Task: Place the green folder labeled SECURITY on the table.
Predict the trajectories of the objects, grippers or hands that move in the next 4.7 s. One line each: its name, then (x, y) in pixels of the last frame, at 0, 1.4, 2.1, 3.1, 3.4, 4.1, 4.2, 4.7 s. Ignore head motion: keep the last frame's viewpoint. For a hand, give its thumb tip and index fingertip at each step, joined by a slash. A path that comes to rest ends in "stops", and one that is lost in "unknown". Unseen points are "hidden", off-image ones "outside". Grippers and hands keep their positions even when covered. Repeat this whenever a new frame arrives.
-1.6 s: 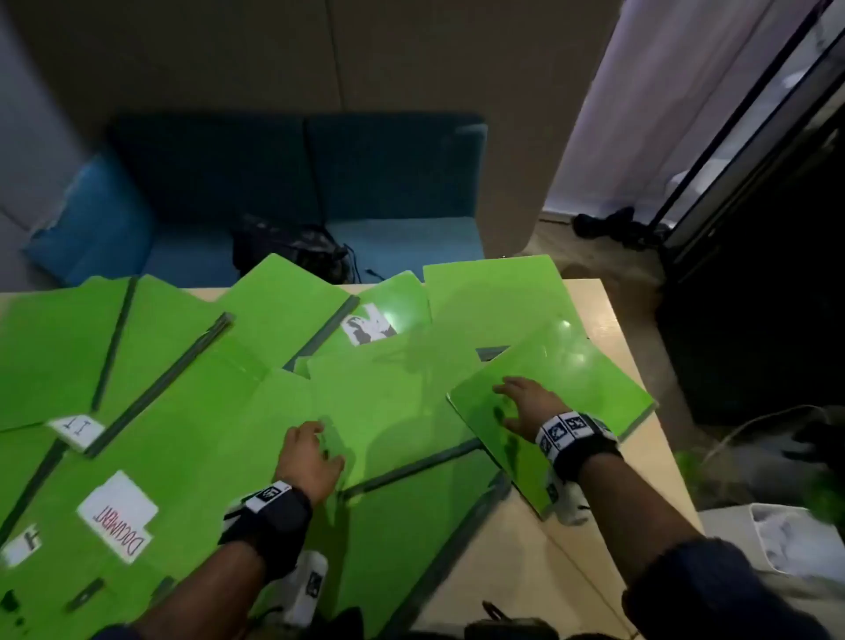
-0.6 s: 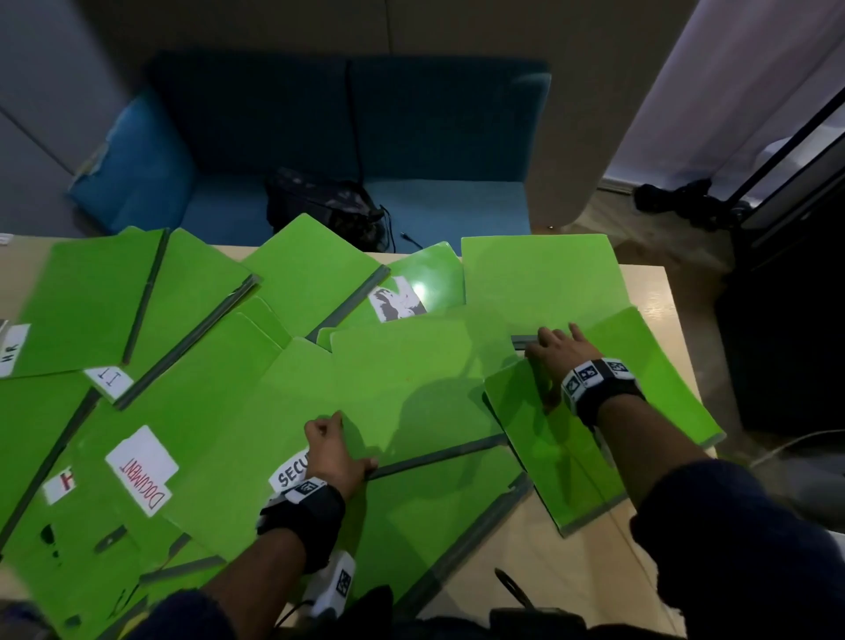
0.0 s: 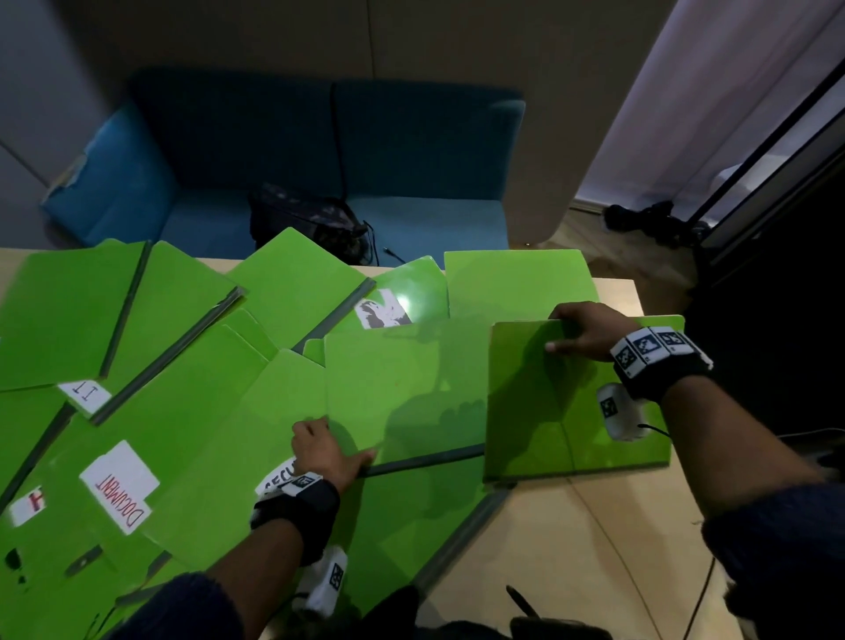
plain green folder: (581, 399) (336, 402) (229, 448) (325, 375) (343, 371) (345, 369) (347, 369) (339, 385)
green folder labeled SECURITY: hidden hidden (412, 395) (509, 332) (503, 327) (511, 325) (516, 320) (538, 223)
left hand: (375, 446)/(320, 420) (279, 379)/(232, 359) (142, 439)/(98, 439) (260, 348)/(231, 350) (279, 347)/(247, 351) (282, 347)/(256, 354) (281, 348)/(256, 356) (269, 350)/(240, 346)
right hand: (543, 347)/(550, 331) (403, 314)/(424, 315) (373, 464)/(362, 404) (511, 298)/(530, 263) (509, 292)/(518, 255) (509, 289)/(522, 262) (516, 282)/(529, 258) (609, 225)/(620, 214)

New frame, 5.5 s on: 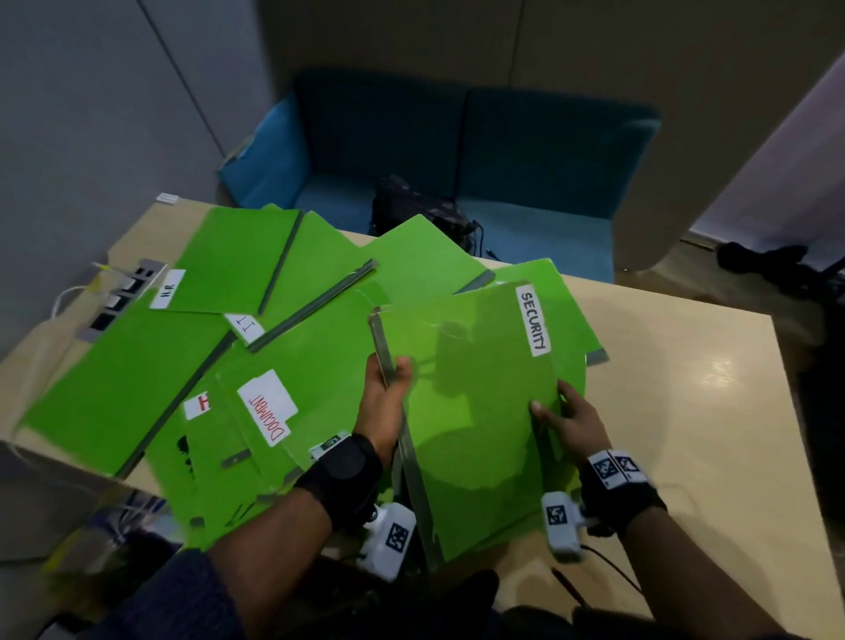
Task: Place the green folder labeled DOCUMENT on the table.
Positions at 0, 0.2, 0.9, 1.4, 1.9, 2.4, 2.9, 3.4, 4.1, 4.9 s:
green folder labeled SECURITY: (469, 416) (452, 424) (359, 431) (356, 430) (348, 420) (348, 415) (357, 415) (355, 412) (368, 417) hidden
plain green folder: hidden hidden (523, 387) (523, 369) (509, 395) (509, 396) (511, 402) (511, 395) (651, 373) (394, 398)
left hand: (400, 354)/(402, 355) (397, 368)/(385, 359) (302, 408)/(271, 399) (289, 418)/(268, 422) (300, 399)/(278, 400) (303, 400)/(283, 406) (313, 396)/(285, 407) (313, 397)/(276, 411) (313, 397)/(288, 410) (337, 399)/(317, 404)
right hand: (531, 406)/(550, 381) (533, 397)/(547, 385) (466, 419)/(471, 405) (463, 383)/(493, 358) (588, 410)/(597, 418) (575, 414)/(582, 428) (565, 424)/(575, 434) (574, 419)/(576, 425) (708, 449)/(730, 432) (461, 420)/(512, 390)

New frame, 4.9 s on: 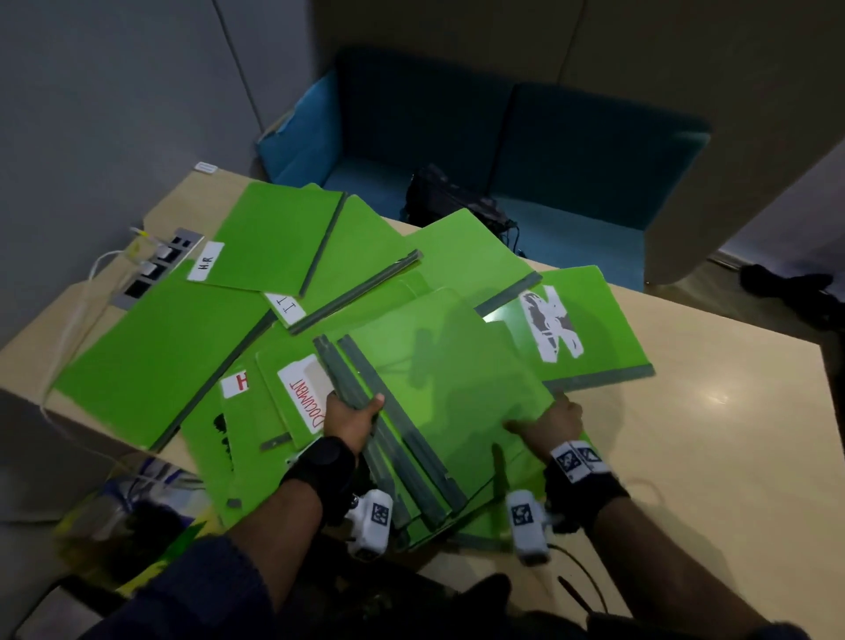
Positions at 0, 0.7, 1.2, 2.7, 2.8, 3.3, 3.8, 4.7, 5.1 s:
plain green folder: (442, 396) (423, 410) (465, 394) (584, 414) (576, 418) (578, 445) (573, 460) (625, 404) (633, 409)
green folder labeled DOCUMENT: (323, 363) (323, 363) (323, 363) (409, 347) (402, 351) (392, 352) (576, 357) (545, 438) (545, 421)
left hand: (382, 392)/(359, 394) (384, 389)/(356, 396) (426, 374)/(402, 359) (400, 399)/(406, 372) (400, 411)/(402, 385) (373, 423)/(397, 377) (463, 394)/(516, 360) (486, 417)/(461, 423) (477, 384)/(455, 375)
right hand: (506, 424)/(558, 398) (466, 437)/(491, 375) (530, 377)/(551, 377) (660, 403)/(642, 437) (653, 405)/(637, 437) (650, 431)/(646, 458) (666, 458)/(671, 458) (651, 456)/(645, 469) (658, 456)/(648, 472)

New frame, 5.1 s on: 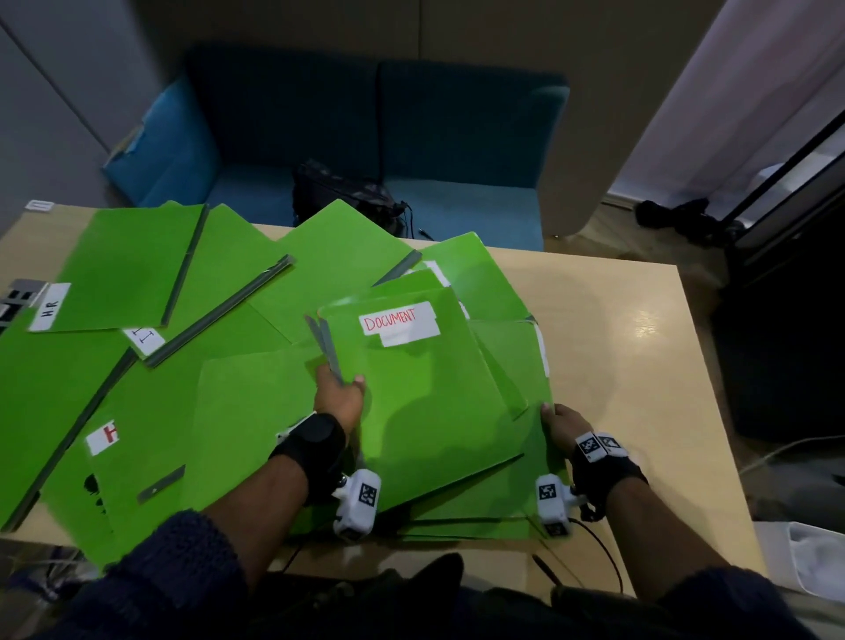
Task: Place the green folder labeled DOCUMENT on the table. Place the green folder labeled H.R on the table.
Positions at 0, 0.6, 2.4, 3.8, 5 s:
green folder labeled DOCUMENT: (420, 396) (464, 424) (518, 425) hidden hidden
green folder with grey spine: (251, 416) (251, 416) (312, 451) (515, 441) (539, 448)
green folder labeled H.R: hidden hidden hidden (329, 398) (378, 347)
left hand: (361, 375)/(339, 371) (415, 398)/(395, 390) (294, 517)/(223, 541) (455, 415)/(442, 392) (363, 398)/(408, 351)
right hand: (545, 401)/(545, 417) (532, 401)/(526, 413) (580, 420)/(582, 432) (581, 428)/(580, 442) (599, 428)/(599, 439)

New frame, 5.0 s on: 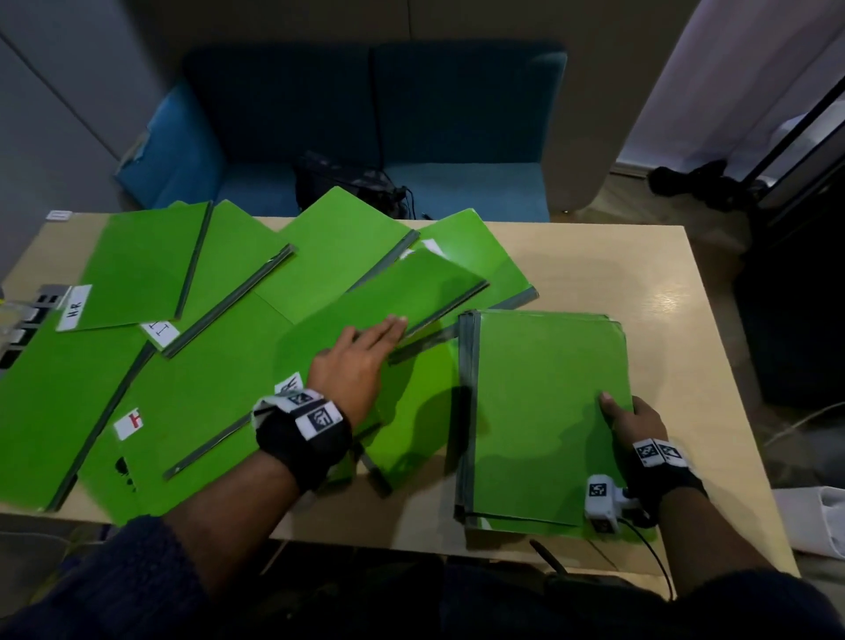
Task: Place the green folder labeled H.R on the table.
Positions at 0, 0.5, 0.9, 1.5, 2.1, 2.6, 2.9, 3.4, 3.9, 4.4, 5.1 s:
green folder with grey spine: (544, 416) (575, 429) (580, 427) (595, 430) (644, 376) (645, 375) (639, 403) hidden hidden hidden hidden
green folder labeled H.R: (376, 323) (427, 268) (431, 281) (476, 298) (505, 404) (514, 391) (508, 387) (580, 443) (549, 333) (486, 360) (484, 360)
green folder with torn label: (473, 264) (473, 264) (473, 264) (541, 324) (596, 373) hidden hidden hidden hidden hidden hidden
green folder labeled H.R: (139, 268) (139, 268) (139, 268) (139, 268) (139, 268) (139, 268) (139, 268) (139, 268) (139, 268) (139, 268) (166, 285)
green folder labeled IT: (231, 261) (231, 261) (231, 261) (231, 261) (231, 261) (231, 261) (231, 261) (231, 261) (231, 261) (228, 255) (250, 258)
left hand: (362, 371)/(403, 323) (419, 307)/(464, 275) (459, 336)/(466, 306) (480, 342)/(527, 303) (410, 419)/(405, 376) (468, 383)/(445, 391) (457, 359)/(439, 357) (525, 403)/(503, 383) (362, 351)/(357, 333) (202, 340)/(174, 321) (216, 318)/(209, 306)
right hand: (603, 392)/(605, 403) (637, 403)/(637, 411) (651, 402)/(652, 411) (660, 405)/(663, 417) (668, 409)/(665, 424) (663, 410)/(672, 422) (681, 413)/(674, 425) (663, 418)/(661, 428) (635, 309)/(617, 326) (546, 328)/(545, 343) (541, 331)/(542, 346)

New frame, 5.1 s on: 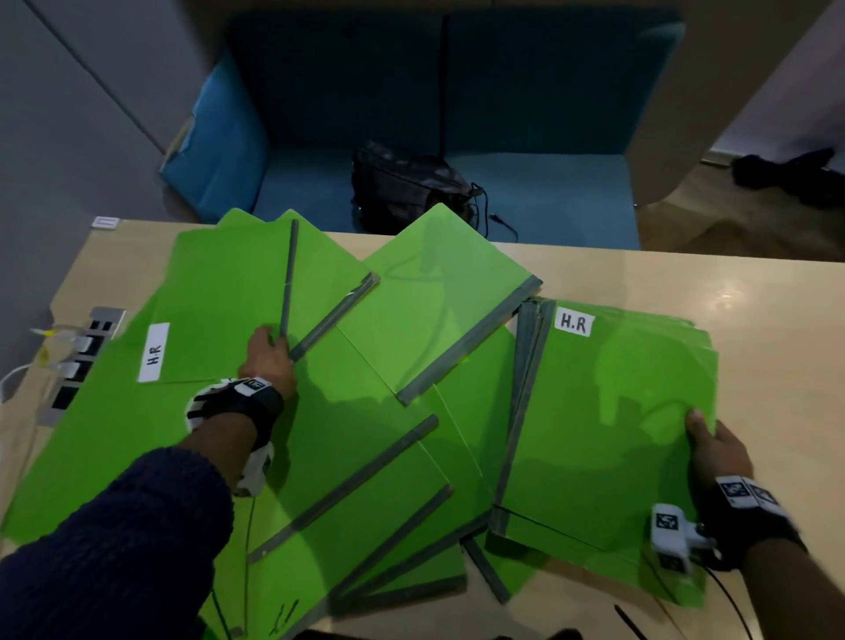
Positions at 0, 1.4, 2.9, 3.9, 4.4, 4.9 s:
green folder labeled H.R: (607, 429) (607, 431) (651, 450) hidden hidden hidden
green folder labeled H.R: (222, 303) (278, 294) (504, 398) (594, 434) stops
green folder labeled IT: (321, 284) (204, 358) (412, 350) hidden hidden hidden
left hand: (289, 360)/(280, 344) (303, 342)/(310, 304) (463, 416)/(441, 411) (480, 386)/(465, 342) (429, 363)/(445, 336) (423, 394)/(412, 379)

